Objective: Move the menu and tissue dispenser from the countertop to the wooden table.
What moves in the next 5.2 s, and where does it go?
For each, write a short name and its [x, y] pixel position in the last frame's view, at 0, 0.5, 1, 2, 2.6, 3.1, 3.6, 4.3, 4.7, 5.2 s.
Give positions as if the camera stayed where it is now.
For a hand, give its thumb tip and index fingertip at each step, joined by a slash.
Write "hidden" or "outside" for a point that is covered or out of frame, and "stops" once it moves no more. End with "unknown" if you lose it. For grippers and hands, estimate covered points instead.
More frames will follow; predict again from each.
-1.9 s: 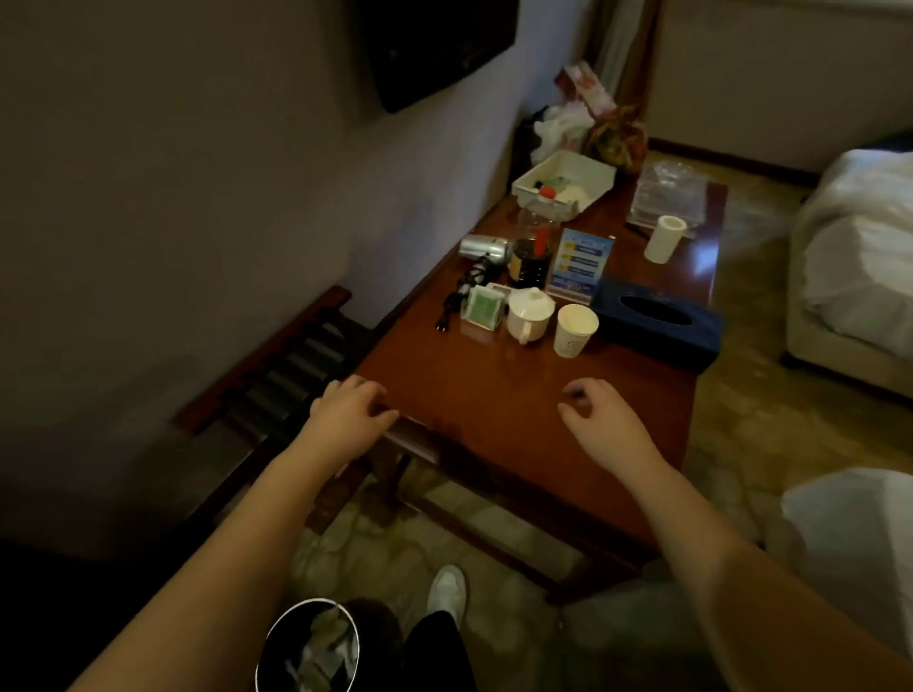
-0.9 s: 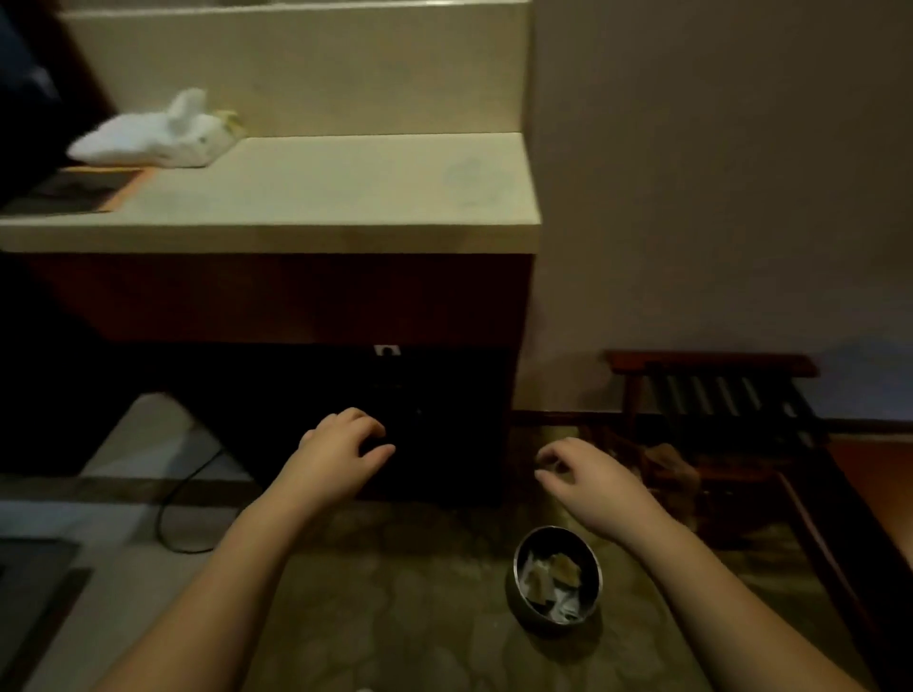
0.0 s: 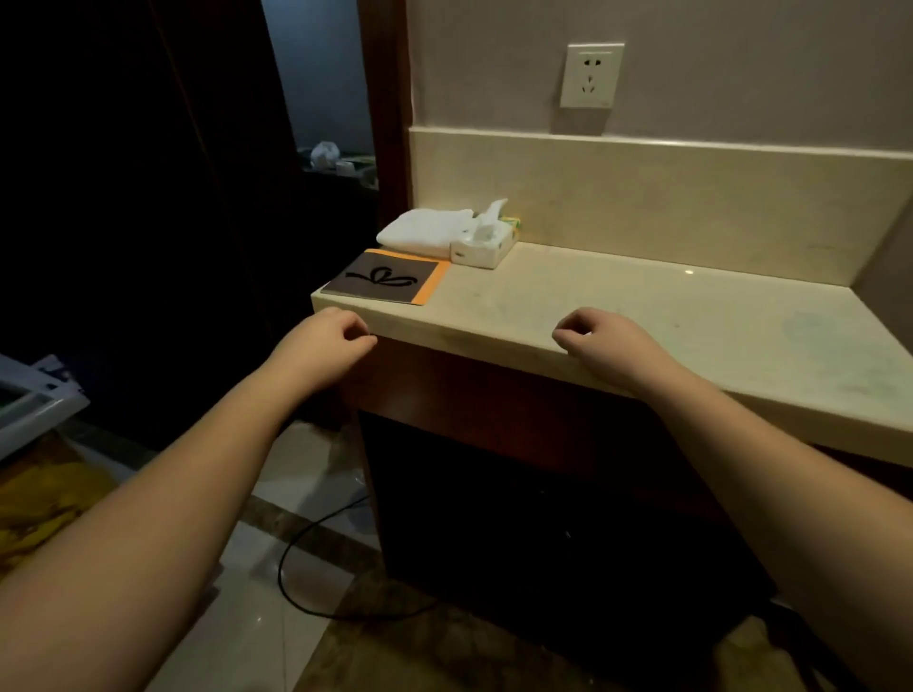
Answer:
gray and orange menu booklet: [388, 277] [388, 277] [394, 280] [386, 265] [410, 334] [562, 478] outside hidden hidden outside
white soft tissue pack: [485, 241] [485, 241] [483, 240] [509, 217] [582, 280] [795, 522] outside hidden hidden hidden
left hand: [374, 334]/[368, 334] [357, 271]/[338, 272] [372, 284]/[343, 277] [347, 269]/[341, 273] [356, 358]/[354, 347] [496, 489]/[492, 469] [907, 652]/[898, 629] outside outside outside
right hand: [556, 330]/[553, 333] [520, 237]/[528, 252] [489, 241]/[498, 248] [516, 212]/[516, 216] [600, 294]/[595, 290] [829, 557]/[814, 523] outside unknown

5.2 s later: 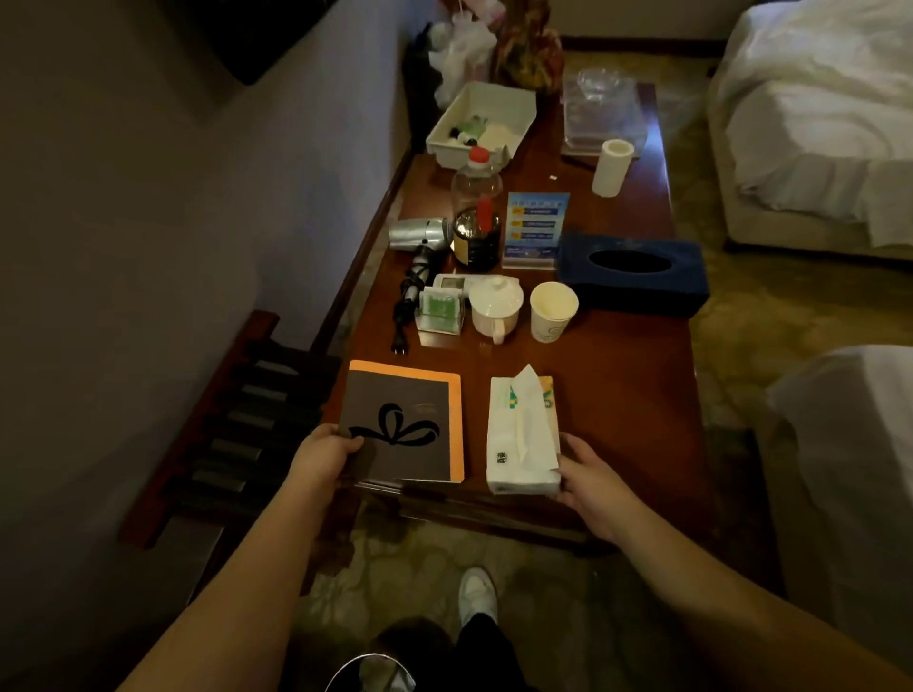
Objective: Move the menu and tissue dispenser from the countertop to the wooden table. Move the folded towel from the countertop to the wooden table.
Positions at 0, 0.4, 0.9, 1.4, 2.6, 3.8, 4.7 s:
white soft tissue pack: [524, 434] [501, 405] [491, 405] [487, 414] [493, 423] stops
left hand: [361, 440]/[354, 428] [357, 419]/[337, 407] [351, 427]/[334, 420] [359, 429]/[334, 425] outside unknown
right hand: [538, 451]/[552, 431] [509, 425]/[533, 407] [499, 428]/[523, 409] [497, 437]/[519, 422] outside unknown

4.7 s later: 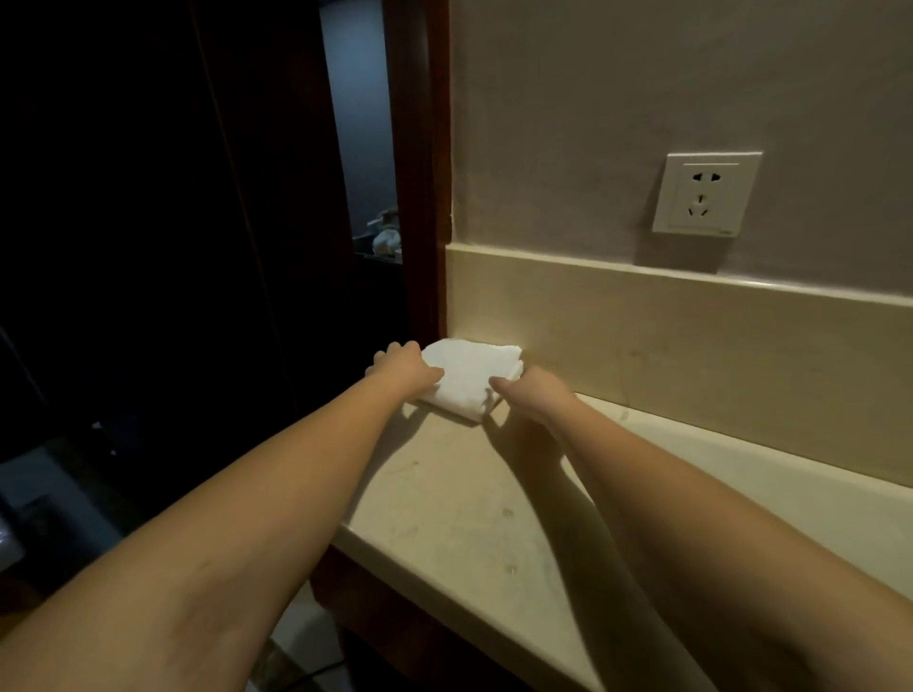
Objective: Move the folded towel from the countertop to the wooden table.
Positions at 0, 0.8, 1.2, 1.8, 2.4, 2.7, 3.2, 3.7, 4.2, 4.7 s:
folded white towel: [468, 375] [467, 380] [477, 389] outside hidden hidden hidden hidden hidden hidden
left hand: [436, 369]/[412, 355] [451, 381]/[423, 379] [455, 394]/[442, 394] [451, 630]/[491, 629] unknown
right hand: [493, 379]/[506, 384] [485, 379]/[493, 389] [503, 363]/[510, 386] outside/[583, 677] unknown

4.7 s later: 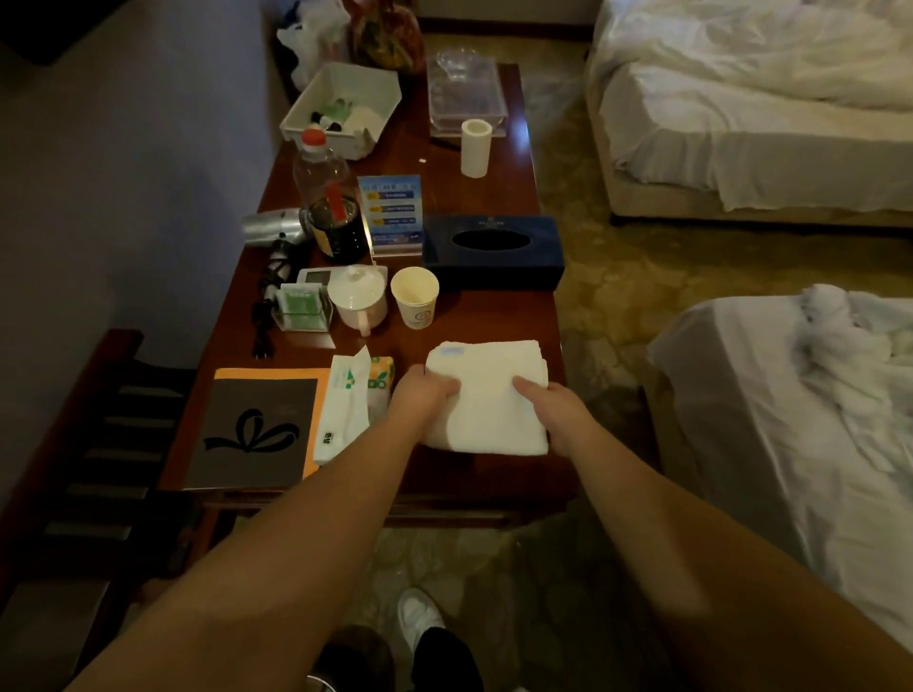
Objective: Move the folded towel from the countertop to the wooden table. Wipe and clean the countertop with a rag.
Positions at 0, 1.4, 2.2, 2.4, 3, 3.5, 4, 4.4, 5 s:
folded white towel: [486, 397] [466, 408] stops
brown cleaning rag: [173, 608] [173, 608] [173, 608] [173, 608] [165, 607] [180, 676] outside outside hidden
left hand: [458, 379]/[434, 373] [279, 670]/[292, 663] outside [161, 663]/[157, 664] [165, 627]/[175, 615] [158, 683]/outside outside outside unknown
right hand: [514, 378]/[526, 388] [414, 578]/[410, 564] [230, 635]/[234, 623] [225, 612]/[233, 601] [179, 597]/[199, 580] [166, 667]/[176, 670] outside outside unknown

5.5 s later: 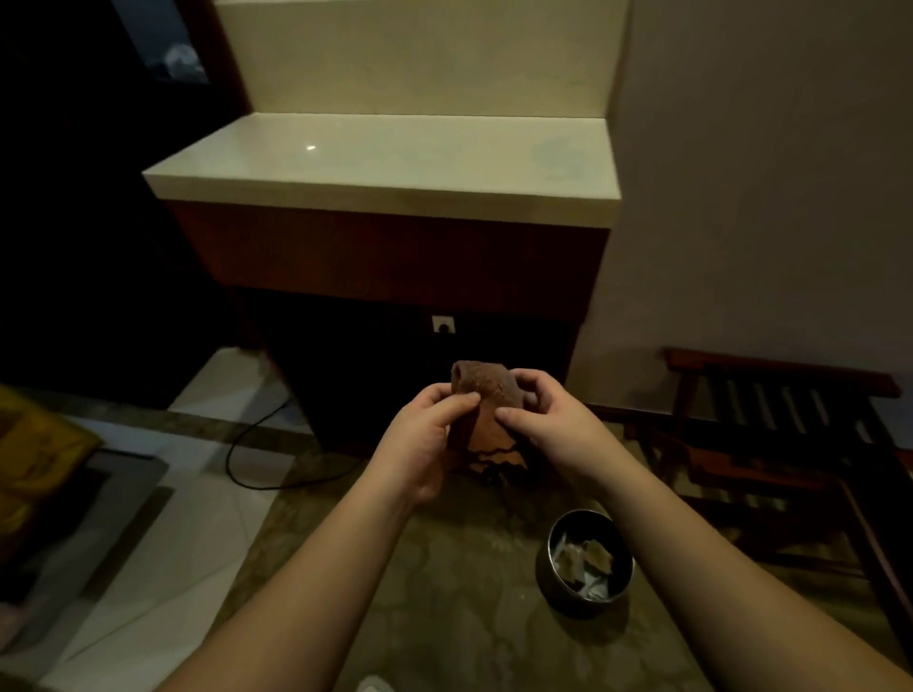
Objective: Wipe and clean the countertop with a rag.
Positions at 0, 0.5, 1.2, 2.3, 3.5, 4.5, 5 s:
brown cleaning rag: [486, 410] [268, 292] [190, 199] [213, 124] [185, 134] [169, 153] [199, 130]
left hand: [475, 397]/[479, 392] [259, 282]/[284, 289] [172, 206]/[175, 204] [150, 164]/[159, 164] [153, 170]/[161, 162] [161, 177]/[168, 173] [164, 177]/[168, 161]
right hand: [496, 408]/[499, 373] [270, 293]/[261, 280] [174, 210]/[181, 203] [217, 131]/[221, 134] [183, 145]/[187, 141] [171, 163]/[175, 158] [194, 140]/[203, 137]

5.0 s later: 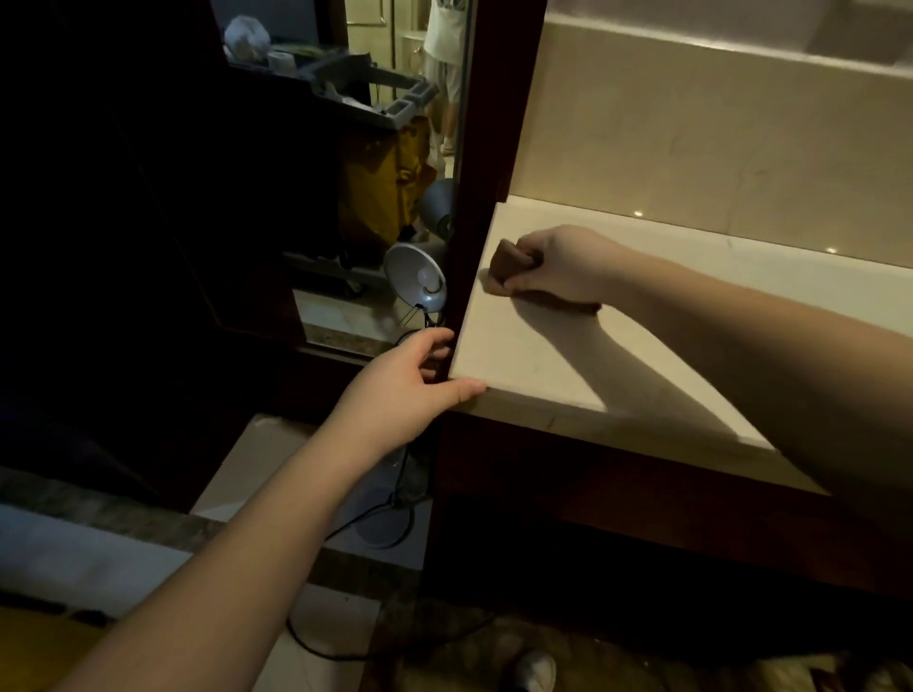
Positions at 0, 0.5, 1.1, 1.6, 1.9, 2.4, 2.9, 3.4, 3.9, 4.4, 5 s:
brown cleaning rag: [511, 263] [507, 231] [509, 231] [525, 197] [543, 193] [536, 191] [526, 203] [530, 220] [543, 251] [560, 293] [545, 258]
left hand: [482, 380]/[454, 323] [491, 302]/[470, 296] [505, 310]/[494, 319] [503, 309]/[487, 318] [499, 306]/[487, 316] [500, 307]/[489, 319] [501, 307]/[489, 316] [497, 306]/[488, 314] [502, 304]/[489, 312] [505, 300]/[493, 312] [501, 303]/[506, 318]
right hand: [503, 282]/[510, 273] [503, 245]/[514, 238] [507, 248]/[518, 240] [518, 206]/[524, 204] [532, 203]/[543, 205] [538, 193]/[536, 194] [526, 215]/[536, 210] [531, 235]/[548, 229] [544, 267]/[563, 262] [555, 308]/[569, 300] [541, 274]/[554, 265]

